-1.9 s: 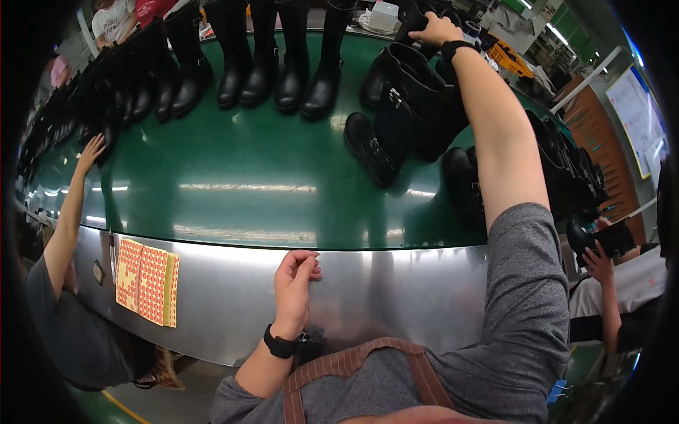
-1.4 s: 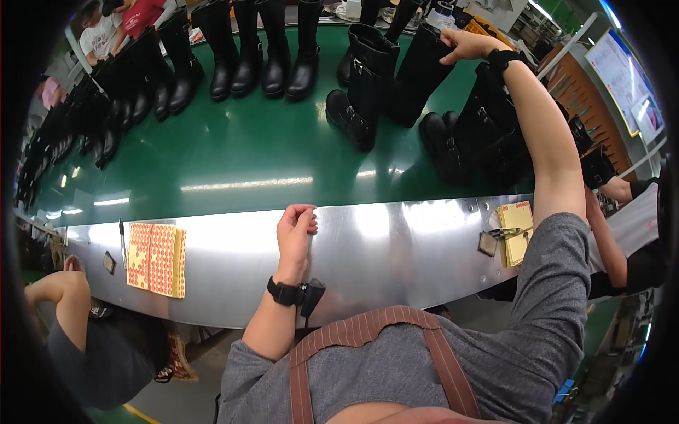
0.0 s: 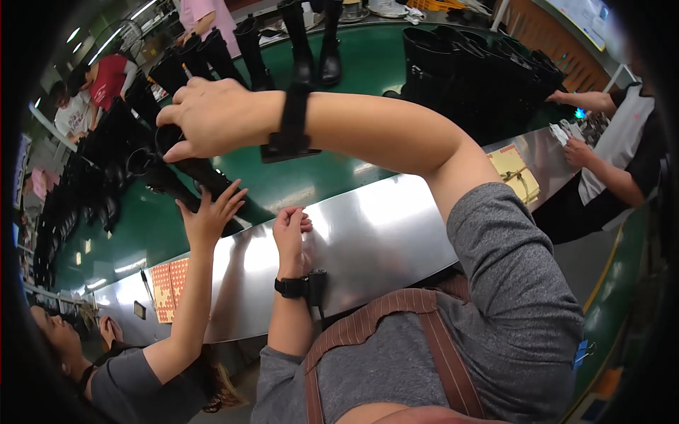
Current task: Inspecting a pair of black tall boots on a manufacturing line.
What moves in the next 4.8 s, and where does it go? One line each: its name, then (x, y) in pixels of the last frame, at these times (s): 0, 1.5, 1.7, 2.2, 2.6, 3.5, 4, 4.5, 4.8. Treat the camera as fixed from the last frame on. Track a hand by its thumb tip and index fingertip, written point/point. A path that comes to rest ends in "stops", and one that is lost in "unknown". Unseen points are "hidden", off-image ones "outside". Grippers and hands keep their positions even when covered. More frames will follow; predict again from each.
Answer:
black quilted tall boot: hidden (305, 202) (295, 212) (384, 236) (377, 267) (308, 232) (297, 232) (323, 227) (356, 232)
black quilted tall boot: hidden (450, 192) (447, 181) (480, 175) (487, 176) stops
pair of black buckled boots: (186, 175) (114, 341) (114, 341) hidden hidden hidden hidden hidden hidden
left hand: (298, 208)/(301, 208) (349, 246)/(329, 232) (343, 248)/(325, 234) (403, 246)/(336, 198) (402, 358)/(420, 323) (323, 242)/(227, 282) (353, 274)/(321, 254) (366, 270)/(326, 248) (371, 253)/(334, 231)
right hand: (172, 163)/(166, 121) (403, 256)/(425, 209) (418, 220)/(425, 203) (464, 219)/(478, 206) (403, 240)/(385, 198) (373, 244)/(366, 219) (359, 259)/(371, 272) (384, 238)/(388, 265) (383, 237)/(381, 260)

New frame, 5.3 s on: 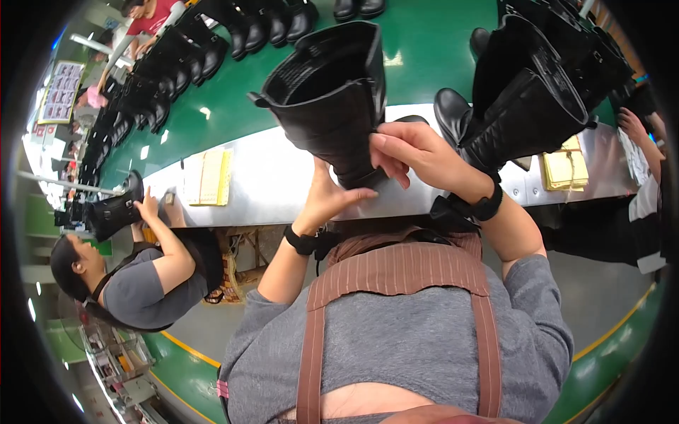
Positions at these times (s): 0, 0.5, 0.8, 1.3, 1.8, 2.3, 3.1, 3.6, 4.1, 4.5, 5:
black quilted tall boot: (339, 111) (278, 121) (282, 122) (282, 122) (282, 122) (282, 122) (295, 154) (294, 151) (312, 170) (361, 202) (321, 86)
black quilted tall boot: (515, 106) (515, 106) (515, 106) (505, 105) (505, 100) (479, 105) (428, 122) (446, 117) (443, 141) (444, 193) (419, 67)
left hand: (373, 189)/(331, 138) (342, 165)/(300, 150) (327, 174)/(285, 166) (451, 151)/(447, 153) (476, 76)/(488, 112) (317, 187)/(294, 170) (341, 163)/(346, 144) (346, 167)/(360, 149) (367, 161)/(369, 151) (319, 140)/(346, 130) (327, 140)/(350, 128)
right hand: (376, 136)/(379, 165) (432, 190)/(430, 194) (482, 179)/(495, 161) (469, 168)/(471, 148) (462, 169)/(463, 147) (450, 170)/(450, 137) (426, 142)/(402, 137) (433, 156)/(412, 152) (397, 162)/(396, 141) (411, 129)/(395, 105) (420, 112)/(396, 113)

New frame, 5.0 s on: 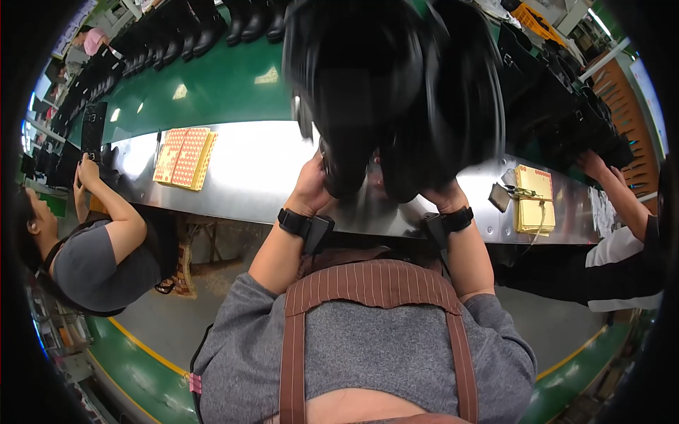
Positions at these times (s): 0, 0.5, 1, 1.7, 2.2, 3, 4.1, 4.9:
black quilted tall boot: (345, 90) (340, 82) (338, 79) (340, 62) (338, 66) (338, 90) (387, 148) (394, 148)
black quilted tall boot: (440, 101) (412, 83) (414, 79) (428, 65) (436, 74) (433, 84) (427, 189) (427, 189)
left hand: (327, 145)/(351, 139) (311, 137)/(334, 127) (311, 136)/(325, 125) (317, 143)/(316, 126) (317, 148)/(313, 131) (314, 145)/(304, 137) (347, 180)/(303, 148) (344, 179)/(302, 151)
right hand: (424, 141)/(399, 136) (440, 139)/(416, 131) (442, 138)/(417, 128) (442, 153)/(421, 138) (441, 159)/(430, 140) (452, 155)/(433, 147) (427, 129)/(441, 81) (460, 118)/(484, 84)

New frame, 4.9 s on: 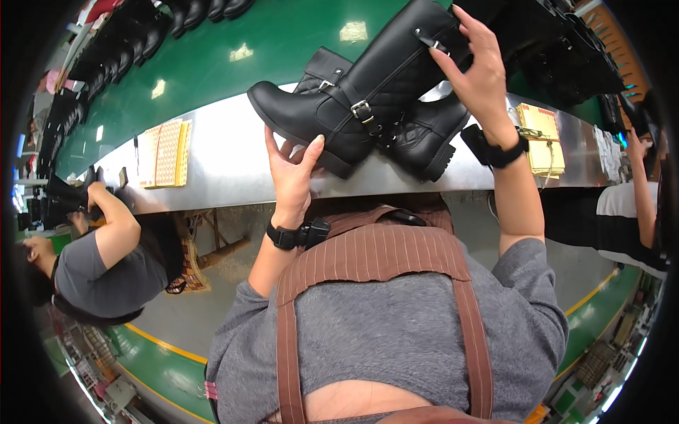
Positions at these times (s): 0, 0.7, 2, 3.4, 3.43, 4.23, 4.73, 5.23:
black quilted tall boot: (361, 95) (265, 73) (301, 37) (403, 47) (407, 30) (402, 19) (357, 1) outside
black quilted tall boot: (414, 138) (387, 104) (386, 21) (438, 91) (413, 93) (385, 113) outside outside
left hand: (319, 141)/(270, 121) (244, 139)/(257, 123) (288, 130)/(309, 109) (342, 147)/(308, 67) (368, 168)/(322, 64) (370, 146)/(341, 72) (237, 92)/(253, 85) (257, 99)/(263, 96)
right hand: (438, 51)/(459, 10) (455, 113)/(448, 109) (433, 102)/(400, 94) (390, 164)/(374, 127) (383, 166)/(369, 127) (467, 145)/(458, 102) outside outside

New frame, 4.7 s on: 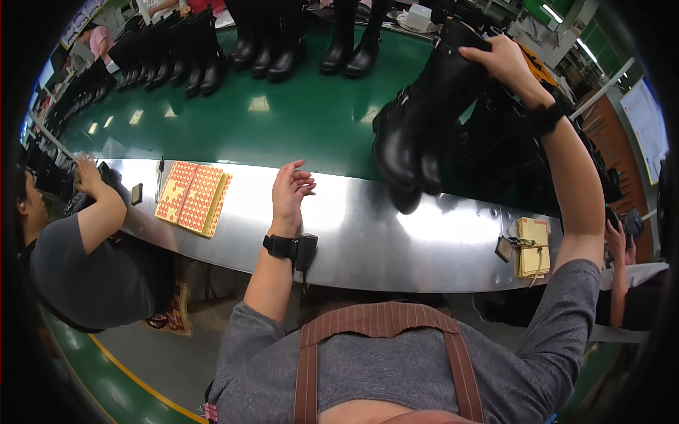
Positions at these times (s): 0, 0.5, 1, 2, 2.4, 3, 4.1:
black quilted tall boot: (414, 117) (410, 63) (403, 55) stops
black quilted tall boot: (440, 122) (429, 69) (430, 64) (430, 64) (426, 68) (423, 70) (415, 71)
left hand: (290, 166)/(303, 164) (305, 179)/(311, 177) (306, 177)/(309, 175) (312, 179)/(314, 179) (319, 185)/(320, 184) (321, 188)/(321, 187) (327, 194)/(325, 189)
right hand: (462, 51)/(481, 61) (422, 39)/(434, 17) (465, 153)/(453, 138) (427, 99)/(432, 94) (417, 96)/(433, 85) (415, 101)/(424, 98) (416, 100)/(424, 94)

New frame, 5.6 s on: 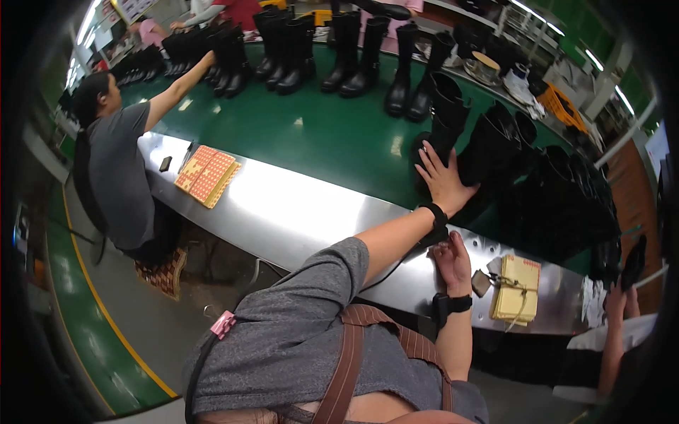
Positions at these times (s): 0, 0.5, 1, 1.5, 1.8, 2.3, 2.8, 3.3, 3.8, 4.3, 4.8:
pair of black buckled boots: (467, 143) (422, 134) (308, 76) (291, 98) (284, 100) (259, 103) stops
left hand: (475, 185)/(449, 146) (430, 140)/(417, 133) (320, 89)/(308, 86) (300, 116)/(283, 109) (297, 127)/(280, 118) (370, 186)/(368, 182) (426, 261)/(446, 249) (424, 282)/(439, 262) (424, 282)/(434, 266) (373, 193)/(388, 199) (374, 198)/(385, 202)
right hand: (454, 234)/(450, 234) (454, 233)/(450, 233) (457, 233)/(452, 234) (460, 231)/(453, 232) (459, 231)/(454, 232) (450, 230)/(446, 231) (447, 171)/(434, 186) (425, 186)/(421, 197) (400, 204)/(406, 209) (434, 214)/(423, 221) (430, 217)/(423, 221)

